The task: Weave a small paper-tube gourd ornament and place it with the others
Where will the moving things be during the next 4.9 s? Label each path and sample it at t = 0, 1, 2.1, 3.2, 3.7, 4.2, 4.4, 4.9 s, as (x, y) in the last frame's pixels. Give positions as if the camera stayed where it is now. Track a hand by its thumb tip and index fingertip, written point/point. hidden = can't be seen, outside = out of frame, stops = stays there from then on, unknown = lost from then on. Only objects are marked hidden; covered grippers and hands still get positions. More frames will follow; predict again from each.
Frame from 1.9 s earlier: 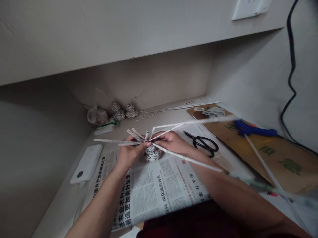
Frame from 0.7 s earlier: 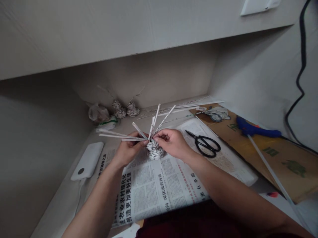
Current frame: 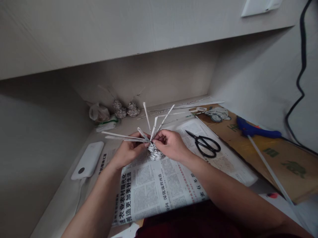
left hand: (149, 144)/(151, 139) (149, 138)/(151, 140) (154, 142)/(152, 139) (157, 149)/(162, 146) (157, 146)/(156, 144) (157, 145)/(153, 141) (157, 144)/(156, 139) (156, 145)/(155, 143)

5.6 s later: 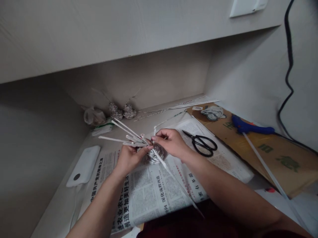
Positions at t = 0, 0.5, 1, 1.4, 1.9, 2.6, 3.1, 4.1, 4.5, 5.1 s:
unfinished woven paper-tube gourd with protruding strands: (156, 153) (152, 152) (147, 150) (145, 149) (145, 150) (147, 149) (147, 154) stops
left hand: (152, 146)/(151, 146) (146, 145)/(147, 145) (142, 140)/(140, 140) (140, 138)/(138, 138) (141, 138)/(138, 136) (145, 144)/(142, 141) (142, 139)/(141, 141) (143, 140)/(142, 144) (143, 139)/(142, 142) (143, 140)/(143, 140)
right hand: (152, 138)/(154, 141) (149, 147)/(152, 141) (153, 144)/(146, 143) (160, 129)/(154, 132) (144, 139)/(142, 137) (147, 138)/(145, 136) (145, 142)/(146, 142) (146, 143)/(148, 143) (146, 142)/(148, 142) (146, 140)/(149, 140)

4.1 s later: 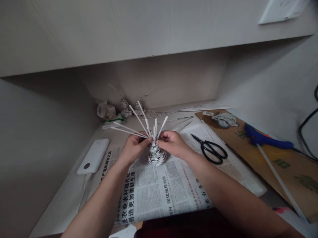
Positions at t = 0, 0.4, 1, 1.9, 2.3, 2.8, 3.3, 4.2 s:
left hand: (154, 138)/(152, 142) (153, 138)/(152, 141) (154, 138)/(153, 138) (157, 144)/(154, 141) (157, 144)/(152, 141) (156, 142)/(153, 140) (156, 141)/(151, 142) (154, 145)/(155, 146)
right hand: (156, 142)/(158, 142) (156, 140)/(158, 141) (156, 139)/(159, 139) (155, 141)/(159, 142) (157, 142)/(158, 141) (157, 140)/(158, 141) (156, 139)/(158, 139) (164, 130)/(166, 127)

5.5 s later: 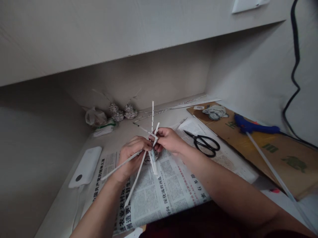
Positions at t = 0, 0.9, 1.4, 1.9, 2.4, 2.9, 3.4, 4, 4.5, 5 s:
unfinished woven paper-tube gourd with protruding strands: (152, 153) (149, 154) (148, 152) (147, 153) (148, 153) (144, 145) (146, 147) (142, 145) (145, 153) (148, 160)
left hand: (151, 149)/(152, 153) (145, 144)/(147, 144) (147, 142)/(139, 137) (147, 144)/(146, 138) (148, 147)/(148, 139) (154, 149)/(153, 132) (159, 153)/(154, 135) (153, 147)/(149, 135) (152, 147)/(152, 137) (160, 164)/(160, 154)
right hand: (146, 138)/(150, 137) (149, 137)/(148, 138) (148, 137)/(147, 138) (148, 133)/(145, 137) (149, 131)/(147, 134) (149, 130)/(148, 132) (152, 127)/(151, 129) (151, 129)/(147, 135) (149, 130)/(145, 133) (148, 133)/(147, 132)

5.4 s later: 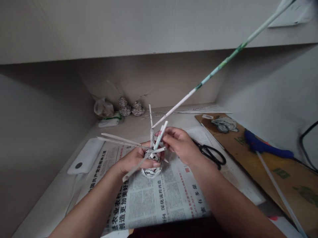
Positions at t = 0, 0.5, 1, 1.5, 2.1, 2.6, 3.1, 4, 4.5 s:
unfinished woven paper-tube gourd with protruding strands: (152, 165) (146, 158) (144, 161) (144, 167) (148, 159) (149, 159) (147, 157) (150, 158) (153, 159)
left hand: (159, 166)/(160, 157) (156, 171)/(160, 158) (155, 171)/(161, 159) (153, 173)/(155, 162) (157, 169)/(157, 159) (158, 168)/(157, 159) (158, 166)/(157, 156) (161, 167)/(160, 158) (162, 167)/(163, 159)
right hand: (161, 132)/(159, 134) (155, 147)/(152, 147) (153, 155)/(149, 152) (157, 160)/(149, 157) (158, 160)/(158, 162) (161, 161)/(155, 161) (161, 153)/(157, 153) (157, 154)/(163, 158) (163, 160)/(164, 160)

